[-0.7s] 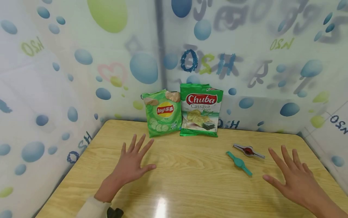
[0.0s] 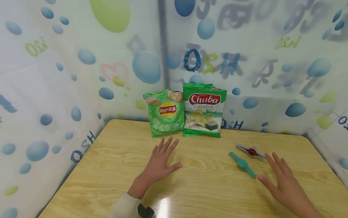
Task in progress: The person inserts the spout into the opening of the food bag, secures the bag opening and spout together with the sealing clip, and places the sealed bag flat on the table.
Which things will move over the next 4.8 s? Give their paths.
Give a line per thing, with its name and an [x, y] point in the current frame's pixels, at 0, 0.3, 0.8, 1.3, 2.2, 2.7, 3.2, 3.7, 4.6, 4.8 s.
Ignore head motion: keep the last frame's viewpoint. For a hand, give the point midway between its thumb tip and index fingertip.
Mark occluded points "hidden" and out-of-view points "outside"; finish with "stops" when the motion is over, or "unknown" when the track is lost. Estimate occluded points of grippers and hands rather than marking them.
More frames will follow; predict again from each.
teal sealing clip: [243, 165] [243, 165] [243, 165] [243, 164] [241, 165] [239, 167] [237, 167] [231, 170] [226, 172] [225, 173]
teal capped spout: [243, 163] [243, 163] [243, 163] [243, 163] [241, 163] [239, 165] [238, 165] [232, 168] [227, 170] [227, 171]
left hand: [176, 152] [185, 153] [192, 153] [196, 151] [198, 154] [202, 158] [206, 163] [208, 165] [209, 168] [209, 169]
right hand: [260, 164] [257, 165] [251, 168] [247, 171] [248, 168] [247, 170] [245, 170] [238, 173] [234, 175] [233, 175]

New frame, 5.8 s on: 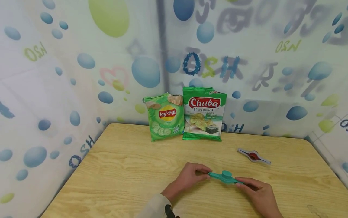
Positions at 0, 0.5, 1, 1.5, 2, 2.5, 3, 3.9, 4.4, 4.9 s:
teal sealing clip: [226, 179] [225, 179] [225, 179] [225, 180] [223, 181] [223, 182] [224, 182] [221, 187] stops
teal capped spout: [227, 176] [226, 176] [226, 176] [226, 177] [225, 178] [225, 180] [224, 181] [222, 192] stops
right hand: [234, 181] [233, 182] [232, 182] [231, 183] [230, 185] [230, 187] [230, 186] [228, 193] stops

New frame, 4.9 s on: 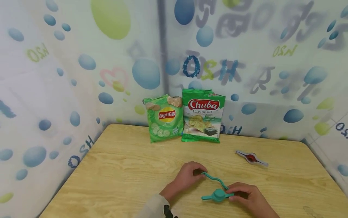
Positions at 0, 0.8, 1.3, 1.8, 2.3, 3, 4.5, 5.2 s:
teal sealing clip: [219, 188] [219, 188] [219, 186] [220, 181] [219, 179] stops
teal capped spout: [219, 194] [221, 195] [221, 192] [220, 187] [219, 185] [218, 183] [216, 180] [212, 172]
left hand: [204, 174] [205, 175] [207, 171] [221, 187] [221, 187] [220, 184] [218, 180] [212, 172]
right hand: [226, 194] [225, 193] [226, 191] [226, 189] [224, 187] [223, 187] [222, 187] [224, 185]

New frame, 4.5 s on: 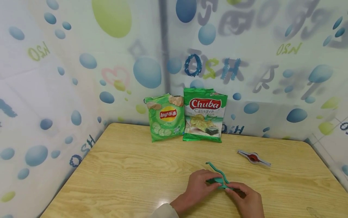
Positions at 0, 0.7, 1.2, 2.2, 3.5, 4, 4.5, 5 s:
teal sealing clip: [220, 178] [219, 178] [230, 171] [237, 171] stops
teal capped spout: [218, 180] [214, 172] [211, 171] [215, 183] stops
left hand: [220, 180] [214, 172] [213, 170] [212, 174] [152, 135] [148, 130] [152, 128] [150, 127]
right hand: [224, 187] [226, 186] [239, 179] [245, 177] [217, 173] [210, 173] [209, 175] [210, 176]

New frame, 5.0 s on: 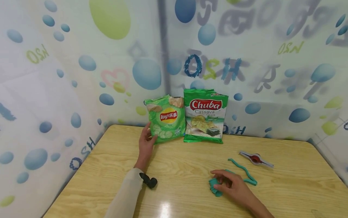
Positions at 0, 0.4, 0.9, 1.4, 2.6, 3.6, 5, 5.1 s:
teal capped spout: [216, 187] [217, 185] [218, 183] [219, 178] [222, 161] [229, 138] [225, 145] [224, 146]
green Lay's chip bag: [166, 119] [166, 119] [167, 122] [166, 130] [179, 144] [201, 160] [199, 164] [200, 164]
left hand: [151, 129] [152, 129] [153, 132] [150, 139] [158, 151] [176, 163] [182, 133] [189, 134]
right hand: [211, 178] [212, 176] [214, 175] [216, 173] [221, 157] [228, 137] [225, 145] [225, 145]

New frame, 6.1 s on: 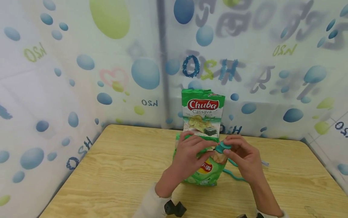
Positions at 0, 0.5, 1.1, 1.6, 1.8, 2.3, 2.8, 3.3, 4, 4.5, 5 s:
teal sealing clip: [234, 171] [234, 171] [234, 171] [234, 171] [234, 171] [234, 171] [234, 171] [234, 171] [247, 172] [248, 177] [246, 177]
right hand: [222, 148] [223, 148] [224, 149] [224, 150] [226, 149] [236, 150] [243, 160] [251, 178] [247, 182] [248, 185] [248, 185]

